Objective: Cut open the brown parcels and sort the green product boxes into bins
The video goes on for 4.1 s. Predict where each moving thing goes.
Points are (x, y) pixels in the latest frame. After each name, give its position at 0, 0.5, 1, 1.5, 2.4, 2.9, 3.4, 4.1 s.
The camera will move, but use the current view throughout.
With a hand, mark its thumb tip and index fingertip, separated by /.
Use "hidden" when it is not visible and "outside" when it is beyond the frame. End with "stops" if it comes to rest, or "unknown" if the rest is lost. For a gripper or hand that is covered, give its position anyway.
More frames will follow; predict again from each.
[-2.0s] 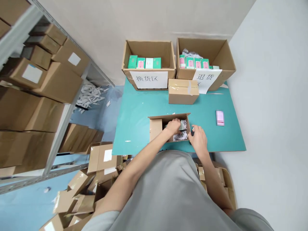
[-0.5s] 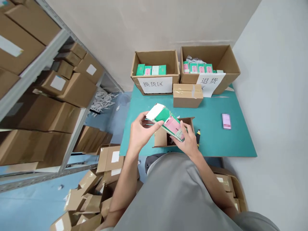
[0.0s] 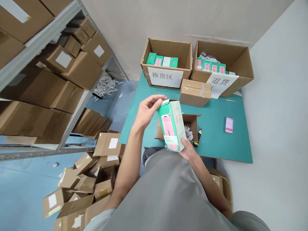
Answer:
green and pink product box: (172, 126) (177, 130) (180, 131) (180, 121) (172, 118) (172, 119) (171, 115) (175, 115)
left hand: (164, 100)/(164, 98) (172, 102)/(169, 105) (176, 107)/(175, 110) (175, 108)/(172, 102) (167, 103)/(166, 101) (164, 105)/(164, 102) (167, 104)/(159, 100) (169, 108)/(166, 101)
right hand: (180, 139)/(171, 133) (186, 144)/(173, 136) (190, 144)/(174, 135) (181, 141)/(179, 126) (178, 135)/(180, 126) (184, 133)/(181, 131) (173, 138)/(182, 126) (182, 133)/(184, 127)

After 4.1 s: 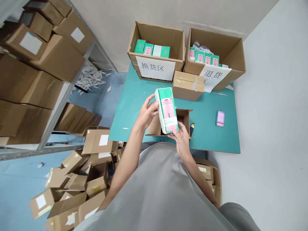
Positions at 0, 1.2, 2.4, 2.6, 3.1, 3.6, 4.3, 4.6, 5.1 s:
green and pink product box: (167, 110) (170, 110) (169, 109) (169, 110) (166, 112) (173, 111) (169, 113) (174, 111) (181, 99)
left hand: (159, 102)/(157, 95) (159, 102)/(152, 91) (159, 102)/(157, 95) (157, 104)/(158, 98) (165, 108)/(159, 97) (159, 101)/(160, 99) (169, 110)/(165, 103) (174, 108)/(166, 97) (183, 110)/(175, 100)
right hand: (173, 128)/(175, 122) (171, 129)/(178, 120) (173, 128)/(176, 119) (178, 126)/(177, 122) (167, 130)/(177, 116) (177, 125)/(180, 118) (175, 126)/(178, 118) (180, 122)/(176, 121) (183, 112)/(177, 115)

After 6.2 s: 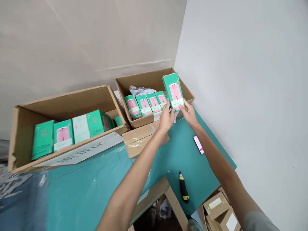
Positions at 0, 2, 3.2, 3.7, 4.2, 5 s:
open brown carton with paper filler: (158, 210) (151, 220) hidden hidden hidden hidden
left hand: (176, 107)/(172, 96) outside unknown
right hand: (179, 104)/(176, 96) (173, 213)/(168, 210) unknown

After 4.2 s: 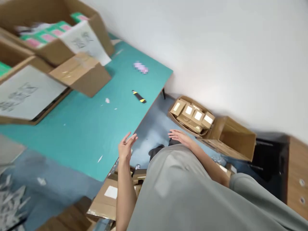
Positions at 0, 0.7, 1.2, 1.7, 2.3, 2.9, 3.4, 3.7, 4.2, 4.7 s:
brown parcel with tape and white label: (178, 107) (178, 107) (178, 107) (178, 107) (175, 107) (175, 106) (165, 107) (135, 111) (98, 137) (101, 138)
brown parcel with two white labels: (188, 112) (188, 112) (188, 112) (188, 112) (188, 110) (190, 107) (192, 97) (166, 92) (112, 113) (105, 115)
left hand: (132, 134)/(131, 133) (186, 112)/(181, 112) (200, 107)/(196, 107) unknown
right hand: (172, 131)/(170, 132) (203, 119)/(201, 119) (210, 118)/(207, 119) (201, 115)/(198, 116) (187, 115)/(189, 115) (190, 111)/(192, 112) (197, 106)/(196, 102) (175, 101)/(174, 95) (124, 118)/(117, 111) (115, 128)/(108, 122)

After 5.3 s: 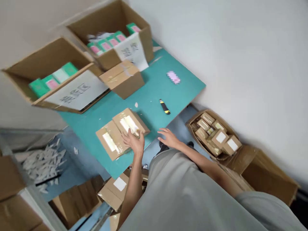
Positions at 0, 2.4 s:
brown parcel with two white labels: (130, 126) (106, 122)
left hand: (141, 132)/(129, 129) (218, 133)/(214, 132)
right hand: (158, 138)/(156, 133) (226, 140)/(224, 140)

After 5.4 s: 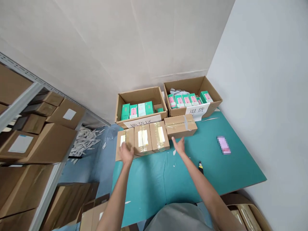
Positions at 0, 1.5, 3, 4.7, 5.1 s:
long brown parcel with grey tape: (180, 126) (166, 183) (159, 177) (163, 189) (163, 188)
left hand: (138, 144)/(133, 139) (150, 198)/(144, 187) (142, 202)/(142, 192) (140, 200)/(144, 195) (144, 214)/(145, 207)
right hand: (173, 135)/(180, 134) (188, 189)/(186, 179) (175, 193)/(177, 180) (184, 196)/(183, 189) unknown

